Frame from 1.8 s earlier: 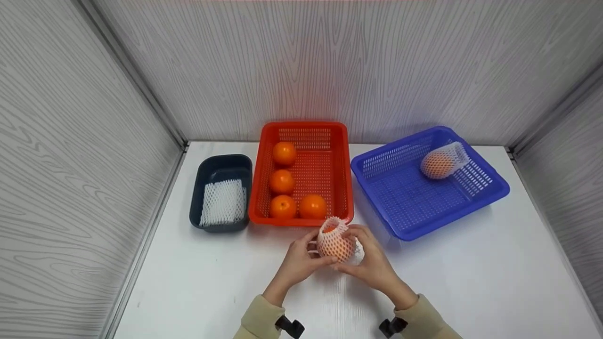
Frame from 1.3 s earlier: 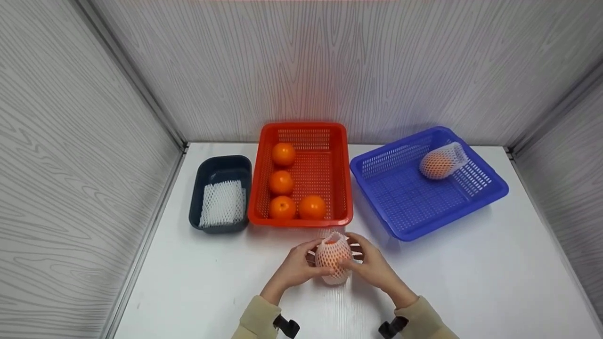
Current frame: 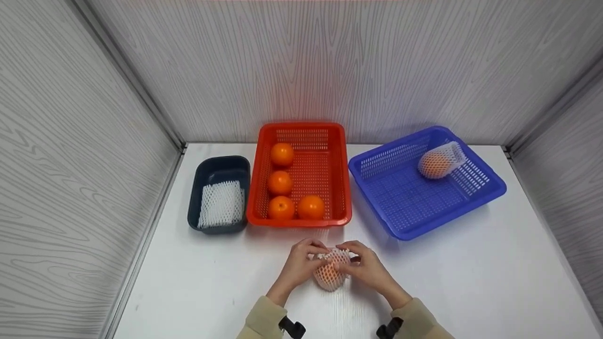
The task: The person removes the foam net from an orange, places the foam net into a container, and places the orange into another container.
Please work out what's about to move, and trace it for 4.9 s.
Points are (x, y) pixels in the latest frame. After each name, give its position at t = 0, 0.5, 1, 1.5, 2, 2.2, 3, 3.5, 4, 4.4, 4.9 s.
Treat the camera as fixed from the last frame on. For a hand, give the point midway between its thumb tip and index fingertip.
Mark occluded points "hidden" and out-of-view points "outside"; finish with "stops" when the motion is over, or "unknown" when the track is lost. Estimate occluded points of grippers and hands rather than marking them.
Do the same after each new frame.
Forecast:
white foam net: (332, 268) (333, 269) (336, 266) (334, 265) (334, 265) (336, 264) (335, 261) (333, 257) (331, 256) (330, 247) (315, 229)
left hand: (327, 251) (330, 250) (325, 250) (327, 247) (328, 251) (324, 250) (324, 248) (323, 241) (324, 247) (320, 238) (306, 227)

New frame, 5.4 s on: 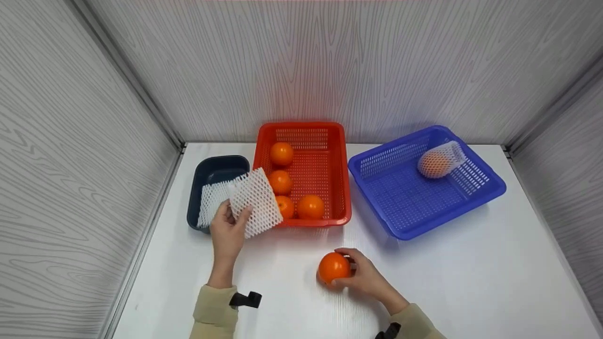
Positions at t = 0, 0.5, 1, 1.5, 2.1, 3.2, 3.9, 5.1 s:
orange: (334, 269) (334, 269) (334, 268) (333, 270) (334, 270) (337, 263) (336, 252) (319, 176)
white foam net: (254, 202) (217, 196) (220, 199) (223, 199) (222, 199) (219, 203) stops
left hand: (242, 198) (201, 189) (204, 188) (222, 200) (228, 206) (240, 199) (248, 208) (248, 209)
right hand: (330, 261) (330, 260) (330, 261) (329, 261) (330, 262) (334, 253) (332, 244) (313, 169)

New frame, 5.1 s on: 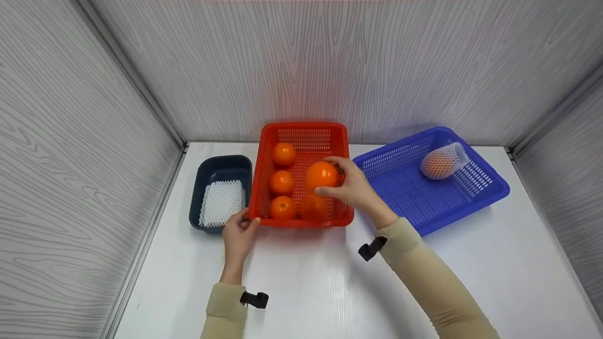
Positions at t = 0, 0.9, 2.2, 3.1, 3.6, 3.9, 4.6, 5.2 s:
orange: (322, 177) (320, 165) (320, 185) (307, 177) (299, 167) stops
left hand: (250, 209) (250, 209) (250, 209) (250, 209) (252, 209) (258, 208) (304, 216) (344, 233)
right hand: (316, 170) (312, 158) (310, 180) (313, 170) (344, 171) (361, 168) (407, 159) (440, 152)

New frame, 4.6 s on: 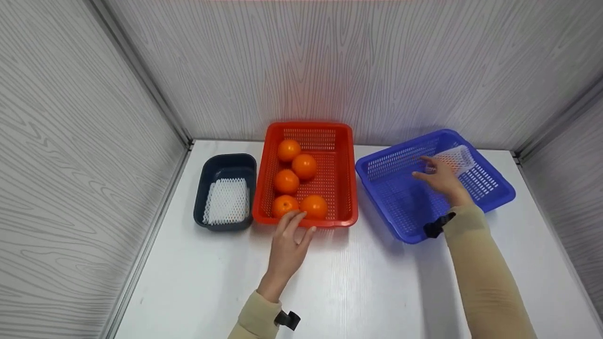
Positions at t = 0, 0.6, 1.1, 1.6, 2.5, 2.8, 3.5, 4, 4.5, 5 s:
orange: (443, 166) (441, 168) (438, 172) (433, 173) (425, 180) (419, 183) (415, 191) (415, 175) (404, 179) (377, 214)
white foam net: (453, 160) (447, 163) (440, 171) (434, 173) (421, 187) (415, 190) (409, 192) (408, 179) (396, 182) (369, 216)
left hand: (308, 216) (348, 233) (360, 240) (376, 243) (393, 239) (391, 237) (392, 236) (389, 231) (364, 221) (342, 224)
right hand: (412, 161) (446, 155) (441, 164) (433, 169) (419, 170) (416, 173) (409, 176) (412, 162) (400, 170) (369, 206)

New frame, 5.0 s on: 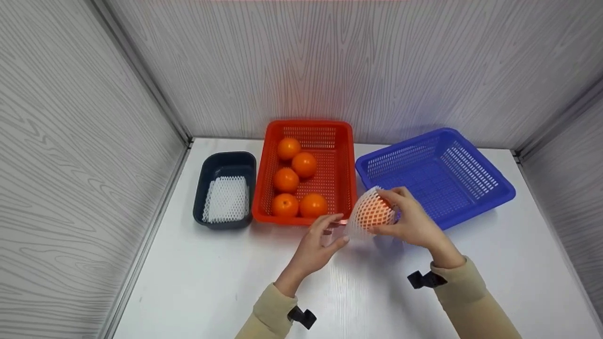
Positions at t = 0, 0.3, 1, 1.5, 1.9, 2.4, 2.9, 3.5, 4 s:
orange: (377, 213) (363, 229) (343, 250) (338, 258) (337, 260) (341, 265) stops
white foam net: (368, 215) (359, 229) (342, 254) (337, 261) (337, 260) (341, 264) stops
left hand: (342, 222) (339, 227) (335, 242) (331, 250) stops
right hand: (369, 205) (353, 224) (342, 240) (342, 247) (342, 249) (343, 250) (346, 245) (346, 253) (345, 243)

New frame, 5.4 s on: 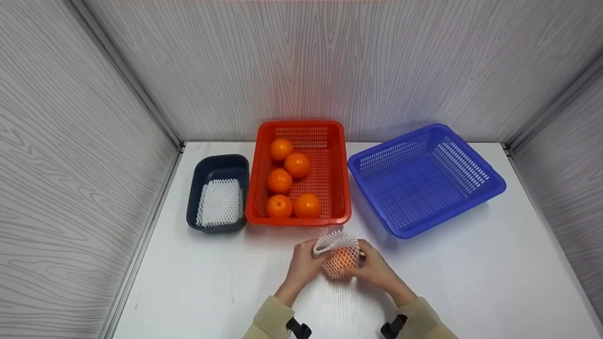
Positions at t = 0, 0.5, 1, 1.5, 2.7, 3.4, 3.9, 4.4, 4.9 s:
orange: (342, 262) (347, 264) (347, 265) (347, 265) (347, 265) (346, 264) (346, 261) (344, 254) (340, 237)
white foam net: (338, 253) (335, 250) (314, 240) (266, 217) (216, 197) (218, 199) stops
left hand: (328, 242) (325, 238) (303, 226) (253, 206) (216, 199) (225, 204) (223, 202) (232, 202) (246, 206)
right hand: (339, 252) (340, 256) (339, 257) (339, 257) (340, 257) (339, 257) (340, 254) (337, 247) (334, 230)

